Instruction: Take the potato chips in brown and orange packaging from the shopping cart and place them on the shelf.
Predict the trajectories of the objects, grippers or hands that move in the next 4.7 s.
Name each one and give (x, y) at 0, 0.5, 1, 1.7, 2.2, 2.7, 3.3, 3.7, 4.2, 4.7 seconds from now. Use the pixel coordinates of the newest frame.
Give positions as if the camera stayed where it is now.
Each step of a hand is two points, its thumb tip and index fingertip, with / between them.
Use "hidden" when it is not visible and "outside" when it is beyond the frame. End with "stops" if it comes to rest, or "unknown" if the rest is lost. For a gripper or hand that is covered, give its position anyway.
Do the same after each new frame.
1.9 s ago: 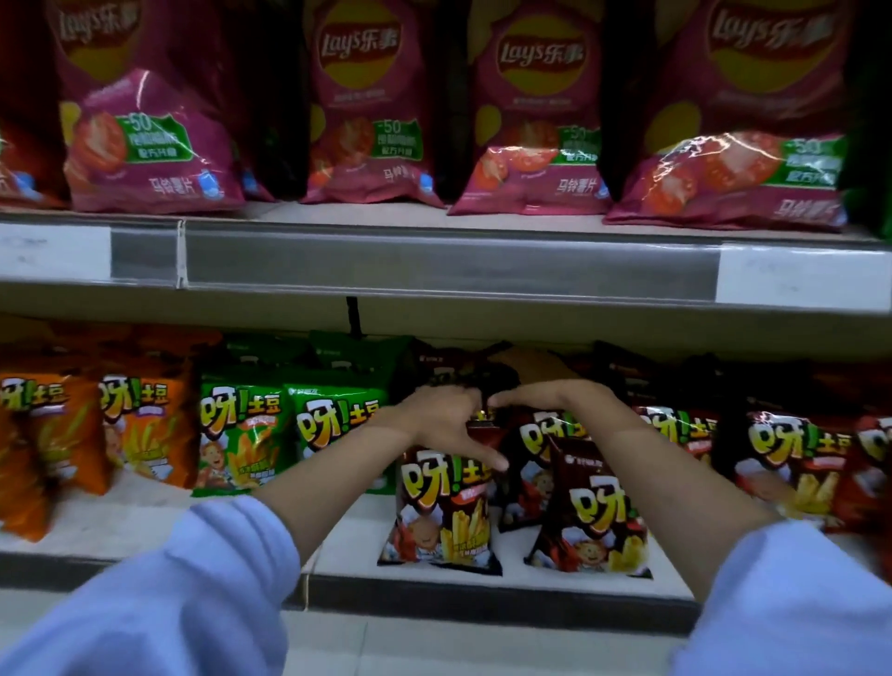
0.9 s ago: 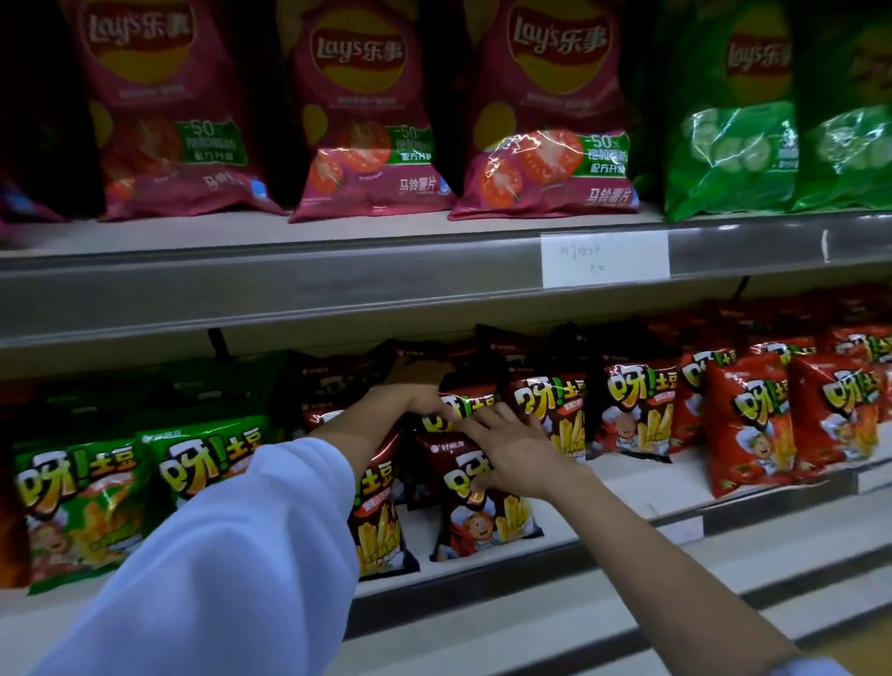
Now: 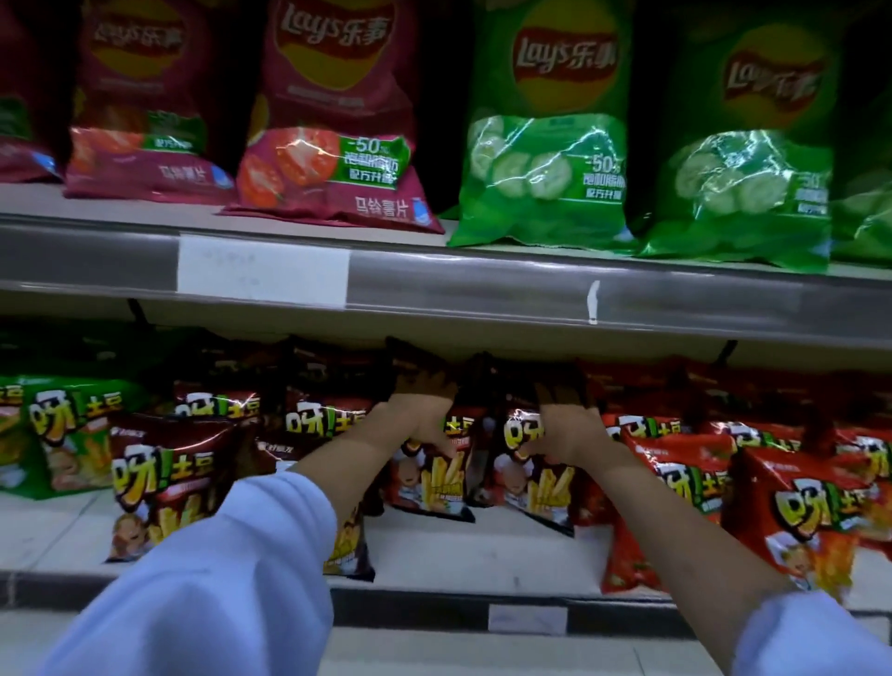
red potato stick bag: (683, 499) (683, 499) (672, 529) (669, 516) (666, 506) (729, 499) stops
red potato stick bag: (806, 523) (806, 523) (806, 523) (806, 523) (806, 523) (798, 530) (780, 507) (790, 505) stops
left hand: (456, 451)/(449, 398) (445, 444)/(442, 382) (579, 419)/(555, 384) (661, 431)/(607, 414) unknown
right hand: (518, 447)/(534, 400) (514, 446)/(523, 419) (599, 450)/(612, 391) (680, 522)/(653, 419) (664, 508)/(646, 409) (820, 527)/(779, 428) (805, 507)/(780, 423) outside outside outside

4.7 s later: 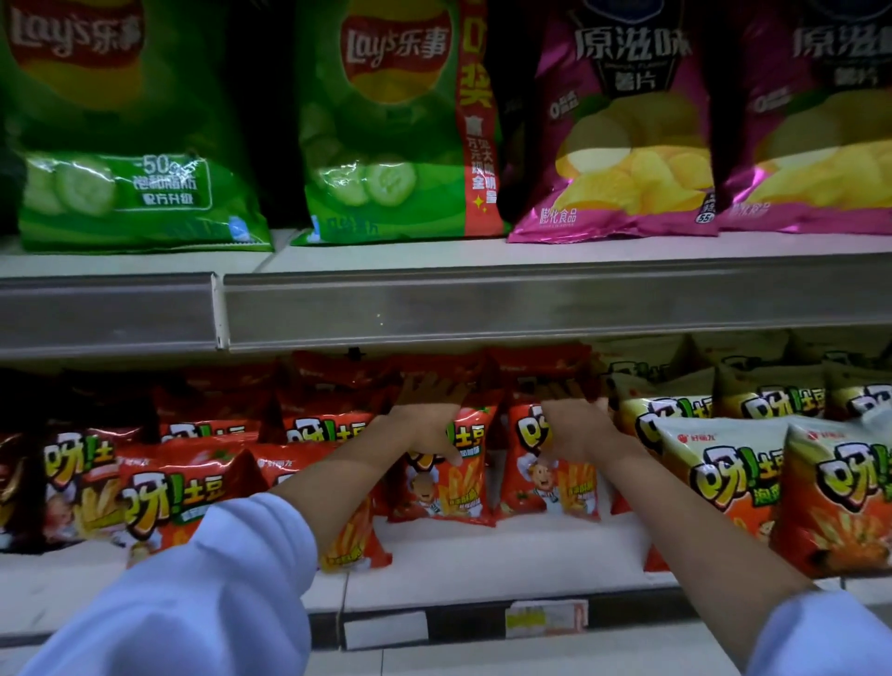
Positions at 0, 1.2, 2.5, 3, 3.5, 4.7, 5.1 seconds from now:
white and orange potato stick bag: (725, 485) (728, 496) (741, 470) stops
white and orange potato stick bag: (839, 495) (839, 495) (837, 495) (805, 485) (810, 473) stops
left hand: (460, 461)/(462, 399) (677, 393)/(640, 389) (759, 392)/(714, 377) (765, 402)/(738, 356) (813, 400)/(766, 384) outside outside
right hand: (542, 455)/(536, 412) (740, 477)/(711, 396) (833, 465)/(794, 387) (846, 476)/(796, 410) outside/(886, 380) outside outside

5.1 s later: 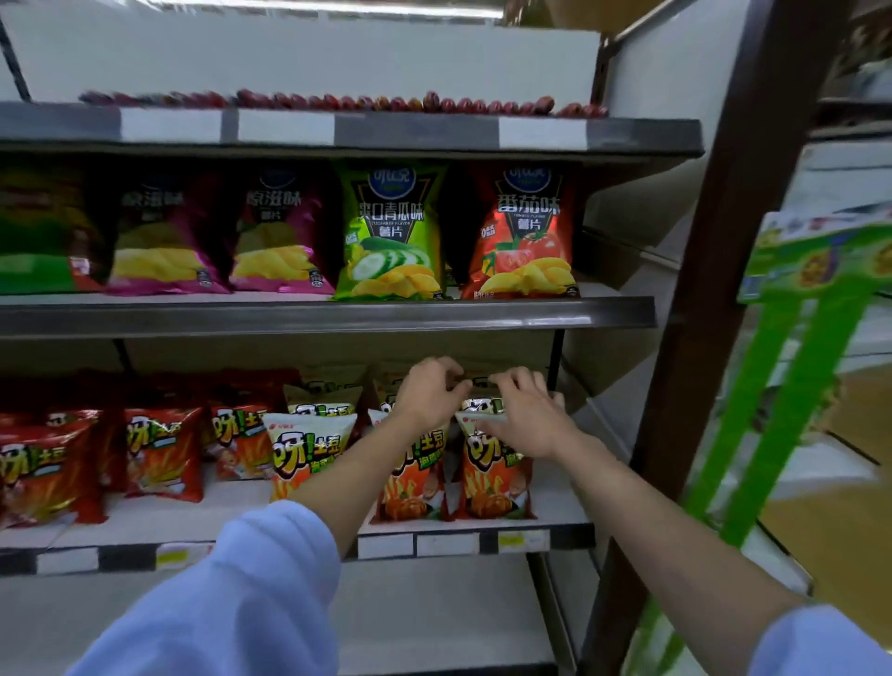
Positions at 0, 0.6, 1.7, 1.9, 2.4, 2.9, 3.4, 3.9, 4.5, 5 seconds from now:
magenta Copico original chip bag: (160, 233) (160, 233) (160, 233) (160, 233) (160, 233) (160, 233) (160, 233) (168, 239) (202, 241) (171, 238)
left hand: (468, 378)/(459, 372) (499, 267)/(467, 232) (506, 277)/(453, 251) (497, 272)/(452, 230) (383, 279)/(331, 245) (263, 246)/(232, 225) (259, 270)/(240, 251) (119, 242)/(91, 220) (134, 268)/(130, 252) (76, 240)/(67, 227)
right hand: (472, 416)/(489, 372) (544, 268)/(572, 246) (551, 268)/(569, 259) (537, 259)/(569, 226) (391, 228)/(448, 224) (298, 233)/(316, 202) (305, 256)/(338, 251) (170, 234)/(201, 210) (189, 221)/(226, 229) (126, 214)/(156, 183)

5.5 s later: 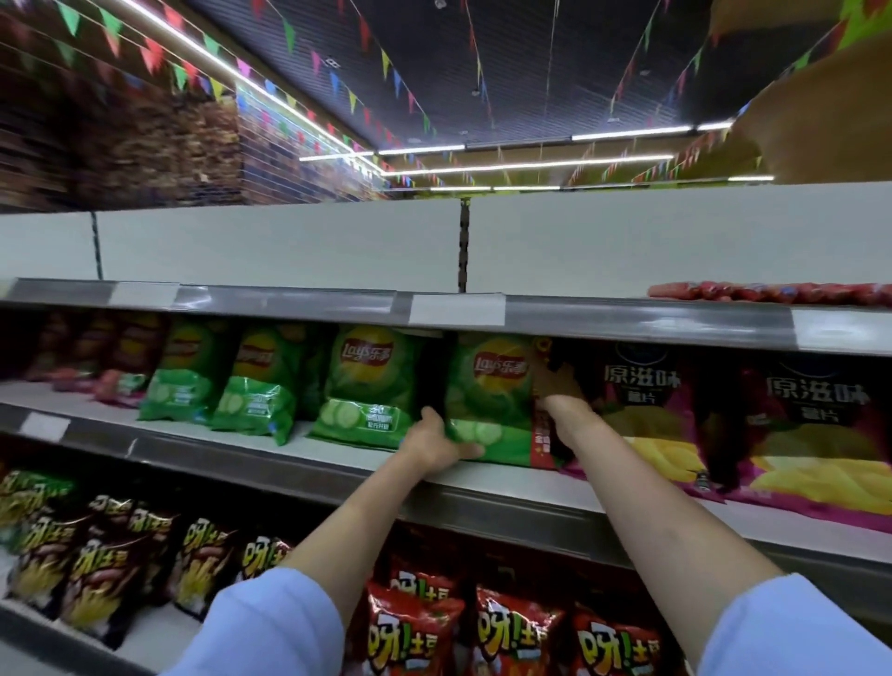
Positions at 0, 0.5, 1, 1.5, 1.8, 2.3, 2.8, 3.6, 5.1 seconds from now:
green Lay's cucumber chip bag: (259, 379) (259, 379) (259, 379) (259, 379) (259, 379) (266, 381) (284, 378) stops
green Lay's cucumber chip bag: (184, 369) (184, 369) (184, 369) (184, 369) (184, 369) (184, 369) (184, 369) (186, 368) (202, 369)
left hand: (483, 444)/(423, 406) (480, 448)/(460, 434) (398, 398)/(386, 373) (351, 419)/(331, 389) (348, 411)/(326, 382) (251, 366)/(240, 365) (274, 378)/(280, 385) (155, 399)/(149, 373) (86, 355)/(85, 357)
right hand: (528, 352)/(547, 362) (533, 337)/(547, 348) (464, 390)/(471, 403) (374, 405)/(417, 411) (381, 398)/(420, 401) (231, 389)/(282, 384) (244, 400)/(313, 388) (147, 388)/(225, 367) (82, 351)/(113, 348)

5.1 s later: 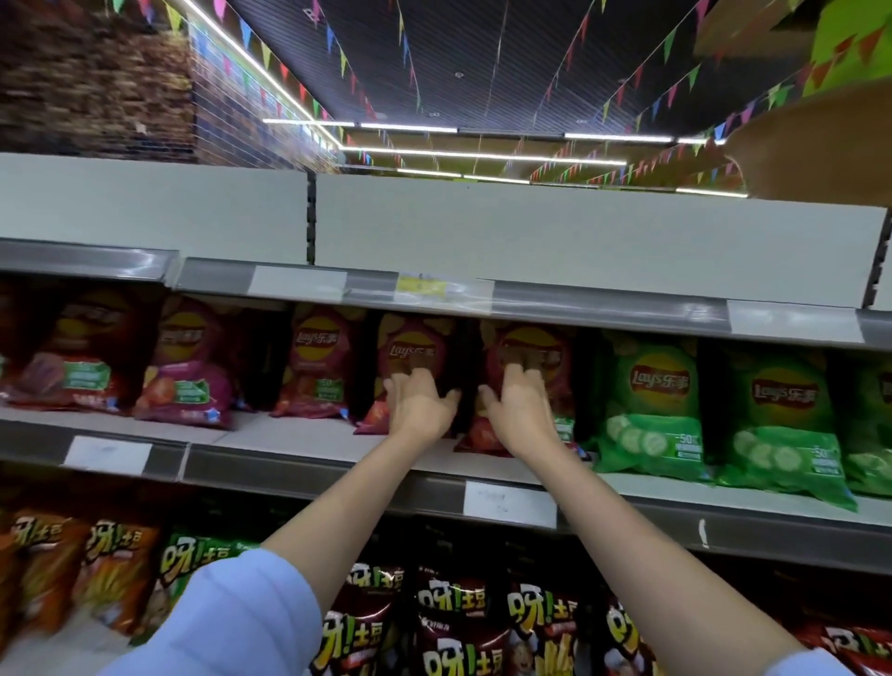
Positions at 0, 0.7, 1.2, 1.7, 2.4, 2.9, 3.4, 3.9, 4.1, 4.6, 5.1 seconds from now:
pink Lay's tomato chip bag: (188, 362) (188, 362) (188, 362) (188, 362) (194, 361) (217, 360) (180, 356) (190, 360) stops
dark red Lay's chip bag: (77, 351) (77, 351) (77, 351) (77, 351) (77, 351) (77, 351) (77, 351) (81, 345) (98, 347) (98, 343) (91, 346)
left hand: (453, 386)/(420, 385) (393, 390)/(380, 366) (301, 372)/(293, 371) (254, 360)/(259, 350) (169, 373)/(168, 356) (189, 371)/(185, 359) (121, 368)/(117, 331) (52, 373)/(26, 347) (58, 373)/(44, 359) (53, 372)/(48, 348) outside
right hand: (486, 384)/(506, 377) (436, 394)/(467, 367) (325, 378)/(355, 356) (274, 375)/(294, 374) (171, 378)/(232, 373) (191, 370)/(261, 368) (140, 372)/(190, 356) (35, 369)/(114, 345) (62, 362)/(140, 361) (76, 368)/(128, 340) outside

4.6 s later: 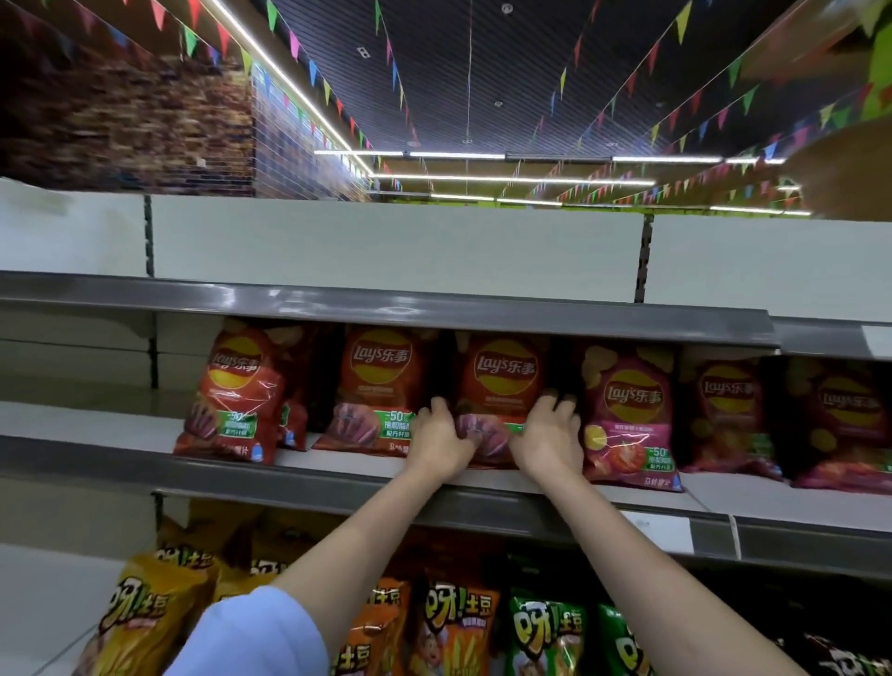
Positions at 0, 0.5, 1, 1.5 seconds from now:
dark red Lay's chip bag: (237, 393) (237, 393) (249, 394) (273, 388)
left hand: (475, 430)/(442, 403) (369, 414)/(356, 401) (229, 367)/(229, 354) (217, 451)/(220, 411)
right hand: (513, 427)/(548, 395) (377, 423)/(384, 411) (260, 405)/(295, 395) (240, 442)/(291, 408)

